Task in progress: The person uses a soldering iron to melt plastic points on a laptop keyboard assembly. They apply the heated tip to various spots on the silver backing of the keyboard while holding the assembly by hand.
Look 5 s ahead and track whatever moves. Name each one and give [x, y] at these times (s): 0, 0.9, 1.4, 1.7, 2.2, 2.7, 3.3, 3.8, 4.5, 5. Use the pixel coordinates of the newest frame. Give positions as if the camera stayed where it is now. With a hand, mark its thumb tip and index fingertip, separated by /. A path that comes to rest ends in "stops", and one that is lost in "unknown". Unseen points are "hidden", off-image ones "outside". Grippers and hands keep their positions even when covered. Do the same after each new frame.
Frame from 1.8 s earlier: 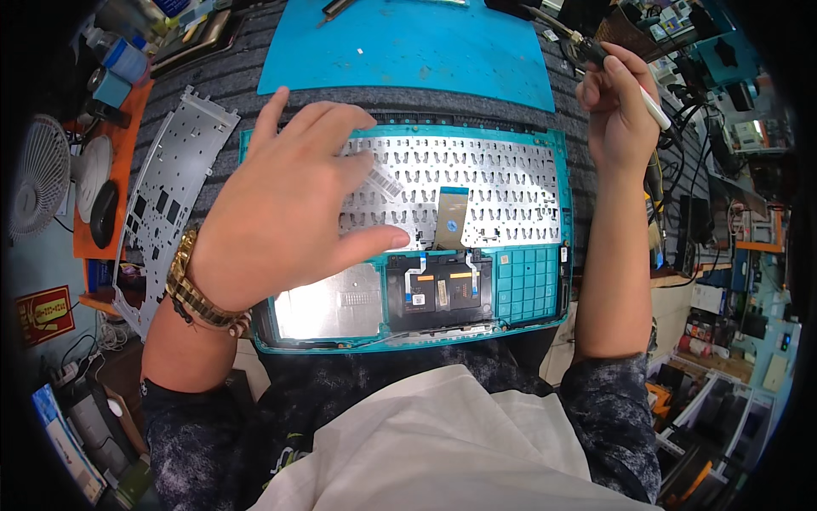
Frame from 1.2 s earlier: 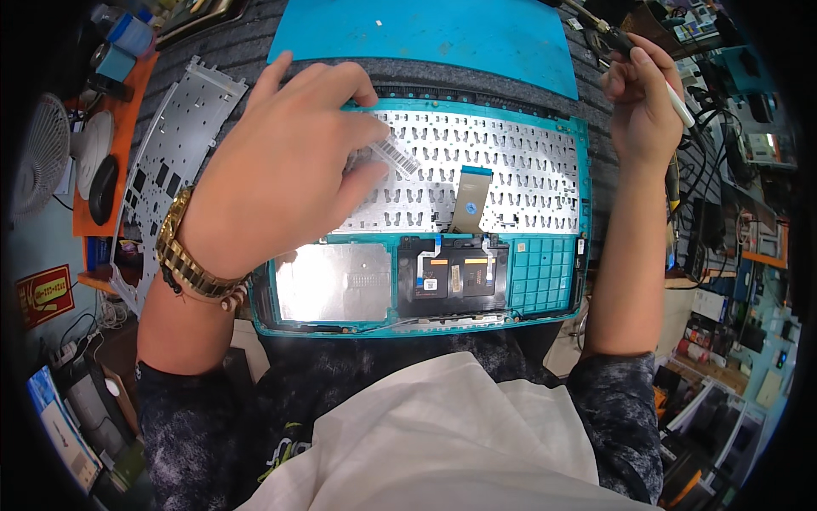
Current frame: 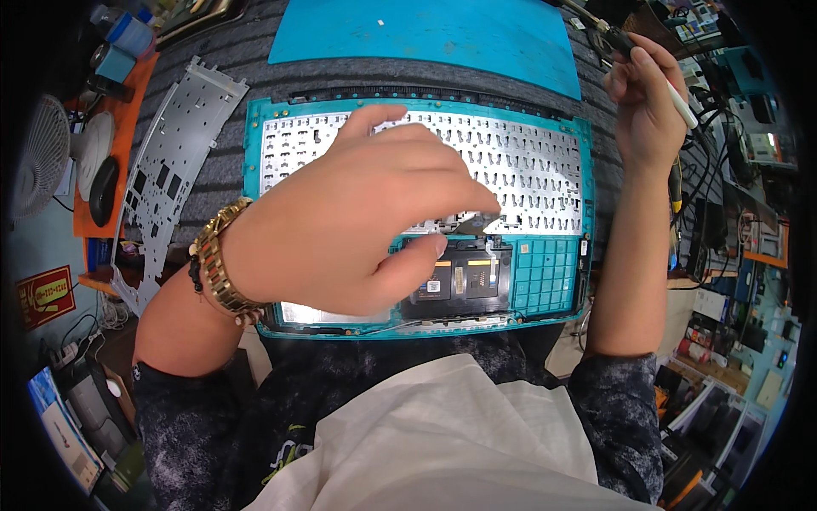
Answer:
soldering iron with white and black handle: [622, 42] [617, 40] [582, 48] [550, 56] [566, 51] [546, 51] [543, 50] [568, 53] [557, 166] [544, 170]
flat keyboard ribbon cable with blue tip: [475, 224] [470, 264] [469, 262] [470, 260] [471, 260] [471, 259] [470, 260] [468, 260] [475, 263] [475, 265]
left hand: [422, 230]/[481, 202] [452, 283]/[457, 195] [451, 289]/[443, 190] [451, 289]/[436, 189] stops
right hand: [643, 55]/[633, 35] [640, 51]/[632, 39] [600, 56]/[592, 38] [560, 61]/[556, 46] [577, 57]/[573, 42] [557, 61]/[553, 45] [554, 60]/[550, 45] [580, 62]/[575, 42] [577, 180]/[571, 153] [560, 187]/[557, 160]

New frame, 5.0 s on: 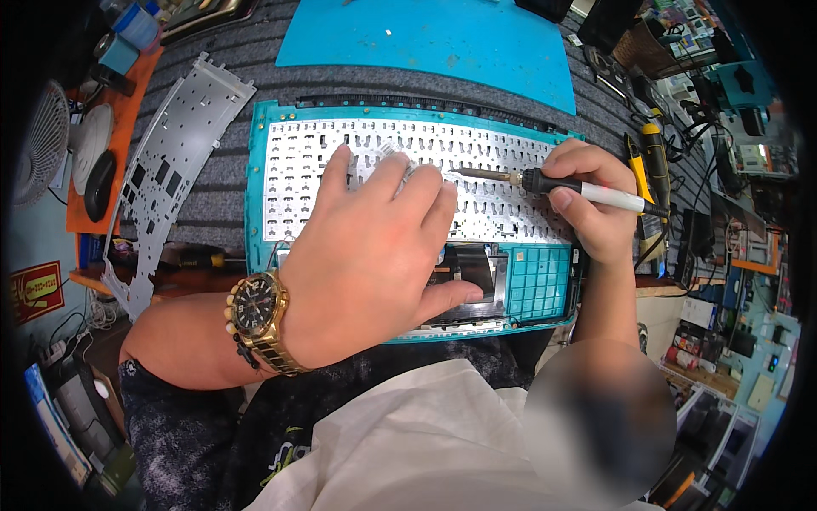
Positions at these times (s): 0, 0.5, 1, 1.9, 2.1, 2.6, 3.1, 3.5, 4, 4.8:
soldering iron with white and black handle: [539, 181] [541, 174] [542, 167] [544, 163] [543, 163] [543, 167] [542, 170] [541, 170] [540, 175] [535, 182]
flat keyboard ribbon cable with blue tip: [472, 270] [471, 209] [486, 231] [473, 270] [474, 271] [472, 263] [476, 266] [468, 262] stops
left hand: [453, 298]/[442, 198] [454, 300]/[440, 198] [458, 298]/[459, 211] [457, 292]/[460, 259] [457, 295]/[460, 260] [450, 284]/[468, 226] [450, 287]/[468, 244] [449, 283]/[464, 202] unknown

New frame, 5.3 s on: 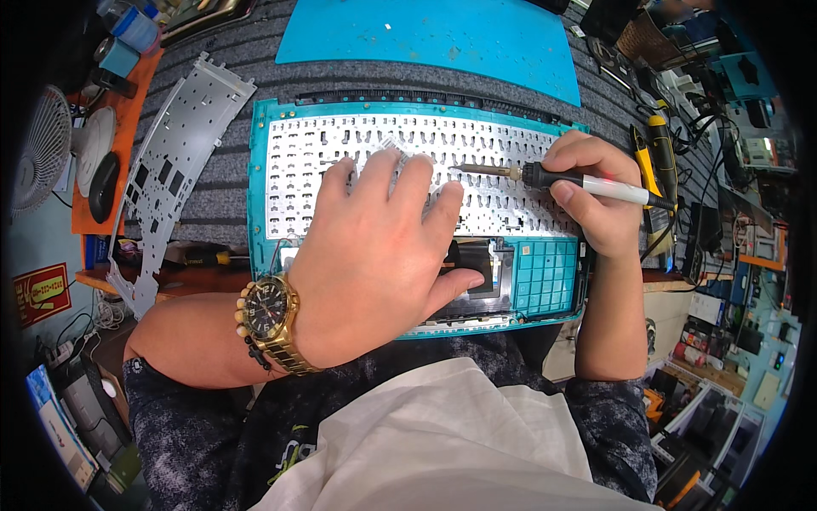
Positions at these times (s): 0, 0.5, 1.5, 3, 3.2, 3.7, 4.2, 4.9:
soldering iron with white and black handle: [539, 176] [538, 176] [538, 177] hidden [538, 177] [571, 157] [595, 140] [608, 113]

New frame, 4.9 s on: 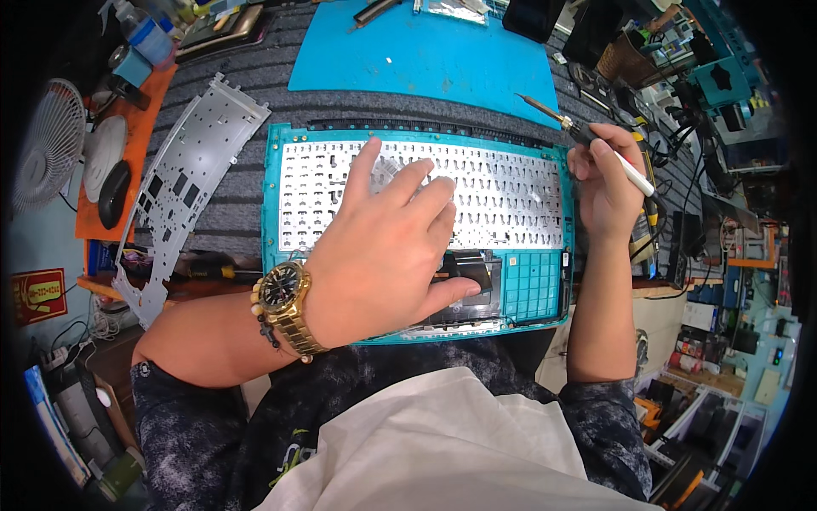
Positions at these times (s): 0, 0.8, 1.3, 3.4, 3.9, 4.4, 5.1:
soldering iron with white and black handle: [583, 134] [525, 91] [520, 91] [548, 99] [547, 98] [556, 98] [564, 182]
right hand: [596, 147]/[594, 127] [535, 98]/[533, 86] [530, 97]/[529, 85] [558, 99]/[555, 94] [557, 99]/[554, 94] [569, 99]/[566, 92] [587, 186]/[580, 165]

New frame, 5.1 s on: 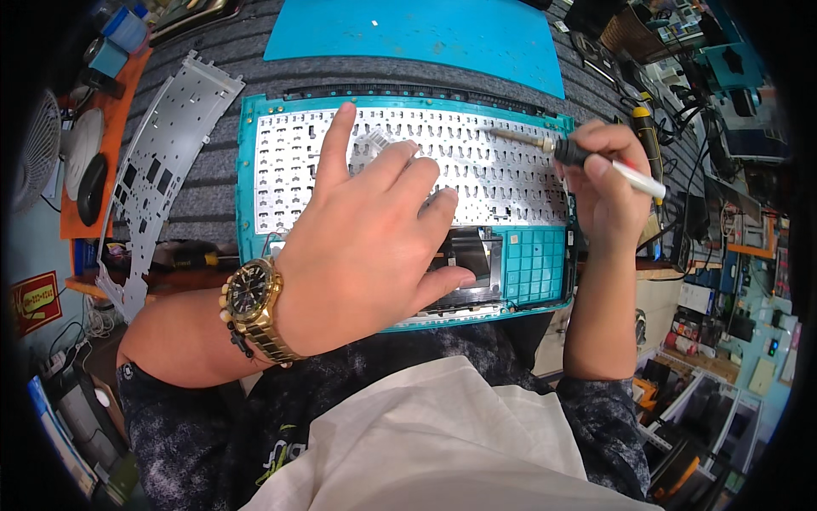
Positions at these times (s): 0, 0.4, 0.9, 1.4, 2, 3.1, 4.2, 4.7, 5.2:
soldering iron with white and black handle: [572, 153] [548, 185] [552, 182] [552, 182] [546, 186] [540, 191] [540, 191] [543, 190] [599, 163]
flat keyboard ribbon cable with blue tip: [468, 253] [473, 211] [474, 236] [465, 252] [462, 250] hidden [466, 250] stops
left hand: [451, 279]/[445, 205] [451, 281]/[439, 209] [426, 240]/[462, 219] [460, 277]/[467, 209] [446, 276]/[447, 205] unknown
right hand: [597, 159]/[589, 135] [566, 200]/[563, 180] [568, 192]/[566, 173] [570, 193]/[566, 175] [566, 201]/[562, 181] [558, 205]/[554, 184] [557, 206]/[555, 185] [557, 207]/[556, 186] [618, 185]/[611, 158]

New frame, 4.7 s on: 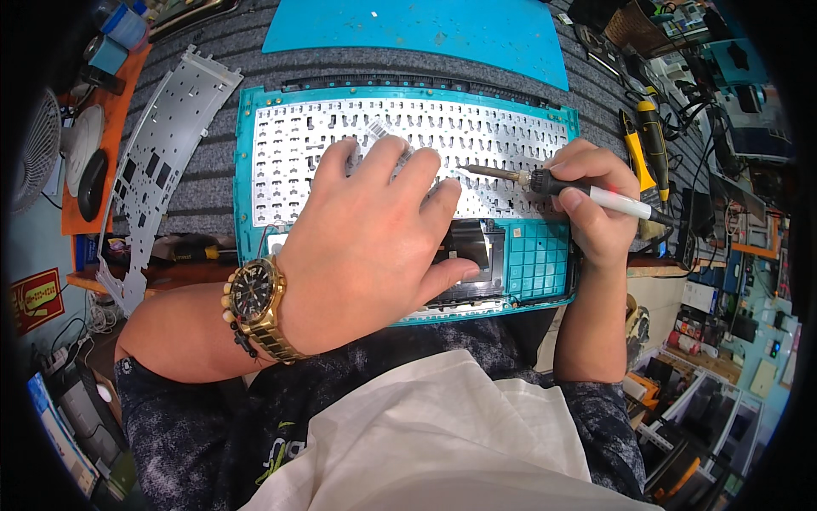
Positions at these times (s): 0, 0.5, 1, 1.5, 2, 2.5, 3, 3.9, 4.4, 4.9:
soldering iron with white and black handle: [546, 183] [604, 155] [613, 151] [616, 149] [611, 145] stops
flat keyboard ribbon cable with blue tip: [467, 243] [471, 244] [475, 217] [473, 210] [471, 258] [472, 256] [472, 262] [465, 245] [468, 231] [460, 232]
left hand: [445, 274]/[448, 196] [456, 274]/[449, 199] [460, 289]/[449, 200] [458, 283]/[445, 201] [462, 319]/[467, 234] [454, 323]/[463, 230] [449, 337]/[469, 248] [460, 259]/[460, 223] [455, 254]/[458, 238] [448, 255]/[439, 215]
right hand: [561, 200]/[560, 179] [624, 178]/[616, 151] [634, 172]/[627, 146] [637, 164]/[631, 143] [632, 163]/[624, 140] [629, 163]/[623, 141] [627, 162]/[621, 141] [623, 158]/[619, 141] [620, 158]/[617, 141] unknown

